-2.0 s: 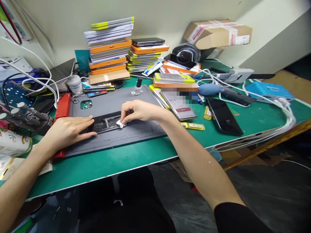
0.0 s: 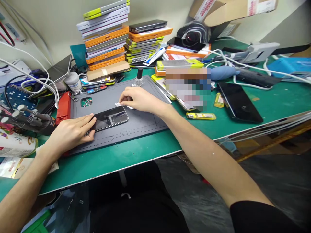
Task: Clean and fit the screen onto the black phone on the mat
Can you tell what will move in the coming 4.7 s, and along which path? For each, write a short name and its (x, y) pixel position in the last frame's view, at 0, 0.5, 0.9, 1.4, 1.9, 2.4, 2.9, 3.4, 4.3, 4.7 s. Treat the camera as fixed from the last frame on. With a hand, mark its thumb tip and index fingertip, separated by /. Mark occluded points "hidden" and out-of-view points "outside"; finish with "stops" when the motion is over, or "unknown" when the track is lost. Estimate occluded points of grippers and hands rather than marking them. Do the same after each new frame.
white cleaning wipe: (120, 104) (112, 107) (117, 104) (120, 101) (120, 99) (114, 103) (112, 113) (114, 117) (116, 118) (112, 120)
left hand: (92, 130)/(97, 122) (93, 130)/(97, 121) (92, 130)/(96, 122) (92, 130)/(97, 121) (92, 129)/(96, 121) (92, 130)/(97, 121) (93, 130)/(96, 121) (94, 131)/(98, 124) (98, 134)/(97, 123) (97, 132)/(97, 121)
right hand: (121, 104)/(121, 105) (115, 105)/(116, 107) (117, 101)/(119, 103) (121, 96)/(122, 97) (121, 94)/(123, 95) (118, 102)/(119, 103) (117, 111)/(114, 115) (118, 115)/(114, 122) (121, 113)/(117, 121) (118, 117)/(113, 124)

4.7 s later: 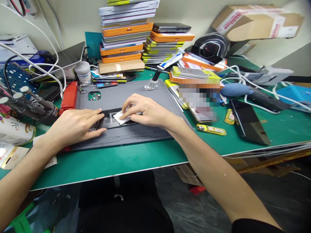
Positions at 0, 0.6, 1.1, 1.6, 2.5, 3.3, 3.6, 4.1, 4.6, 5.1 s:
white cleaning wipe: (121, 118) (109, 120) (102, 121) (114, 125) (111, 127) (127, 111) (111, 110) (128, 103) (134, 108) (141, 115)
left hand: (103, 128)/(103, 116) (85, 116)/(99, 114) (83, 115)/(97, 115) (83, 116)/(97, 115) (83, 116)/(97, 115) (81, 118)/(79, 123) (81, 117)/(79, 123) (88, 111)/(91, 115) (106, 129)/(105, 115) (106, 129)/(105, 115)
right hand: (128, 115)/(121, 122) (120, 119)/(109, 124) (113, 123)/(101, 124) (114, 127)/(114, 128) (115, 129)/(112, 131) (129, 110)/(133, 118) (115, 115)/(110, 114) (131, 101)/(130, 104) (132, 109)/(132, 110) (134, 117)/(137, 114)

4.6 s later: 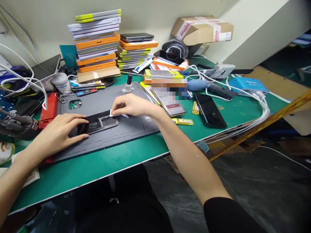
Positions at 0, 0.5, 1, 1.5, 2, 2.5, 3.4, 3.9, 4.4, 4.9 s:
white cleaning wipe: (114, 113) (121, 119) (122, 121) (118, 109) (118, 118) (114, 125) (113, 126) (110, 130) (98, 133) (103, 126)
left hand: (88, 137)/(88, 124) (89, 137)/(88, 123) (89, 137)/(88, 123) (85, 134)/(90, 120) (84, 132)/(89, 121) (88, 138)/(90, 124) (89, 138)/(90, 125) (57, 109)/(64, 125) (62, 112)/(62, 129) (62, 112)/(63, 127)
right hand: (112, 115)/(113, 115) (114, 122)/(117, 119) (115, 123)/(117, 121) (111, 107)/(108, 103) (112, 120)/(115, 119) (115, 126)/(116, 126) (115, 127)/(114, 128) (108, 130)/(108, 131) (94, 134)/(94, 135) (102, 126)/(104, 127)

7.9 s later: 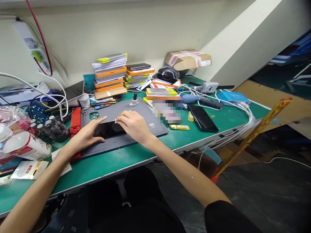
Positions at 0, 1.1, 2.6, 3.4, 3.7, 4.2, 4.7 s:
white cleaning wipe: (116, 121) (114, 122) (127, 120) (132, 129) (126, 127) (92, 135) (125, 128)
left hand: (104, 138)/(106, 117) (106, 139)/(103, 112) (106, 137)/(104, 115) (106, 137)/(104, 136) (107, 139)/(104, 139) (103, 137)/(96, 141) (104, 138)/(102, 140)
right hand: (117, 120)/(116, 123) (114, 121)/(114, 123) (129, 119)/(128, 121) (132, 127)/(129, 127) (129, 130)/(124, 131) (99, 137)/(93, 136) (128, 129)/(125, 128)

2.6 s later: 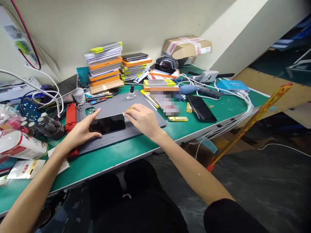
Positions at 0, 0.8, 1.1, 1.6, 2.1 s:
white cleaning wipe: (124, 115) (128, 123) (123, 122) (87, 132) (121, 123)
left hand: (103, 133)/(100, 111) (102, 133)/(100, 132) (104, 135)/(101, 135) (99, 133)/(93, 137) (101, 134)/(99, 136)
right hand: (126, 114)/(125, 116) (129, 121)/(126, 122) (125, 125)/(120, 126) (95, 134)/(89, 133) (124, 124)/(121, 123)

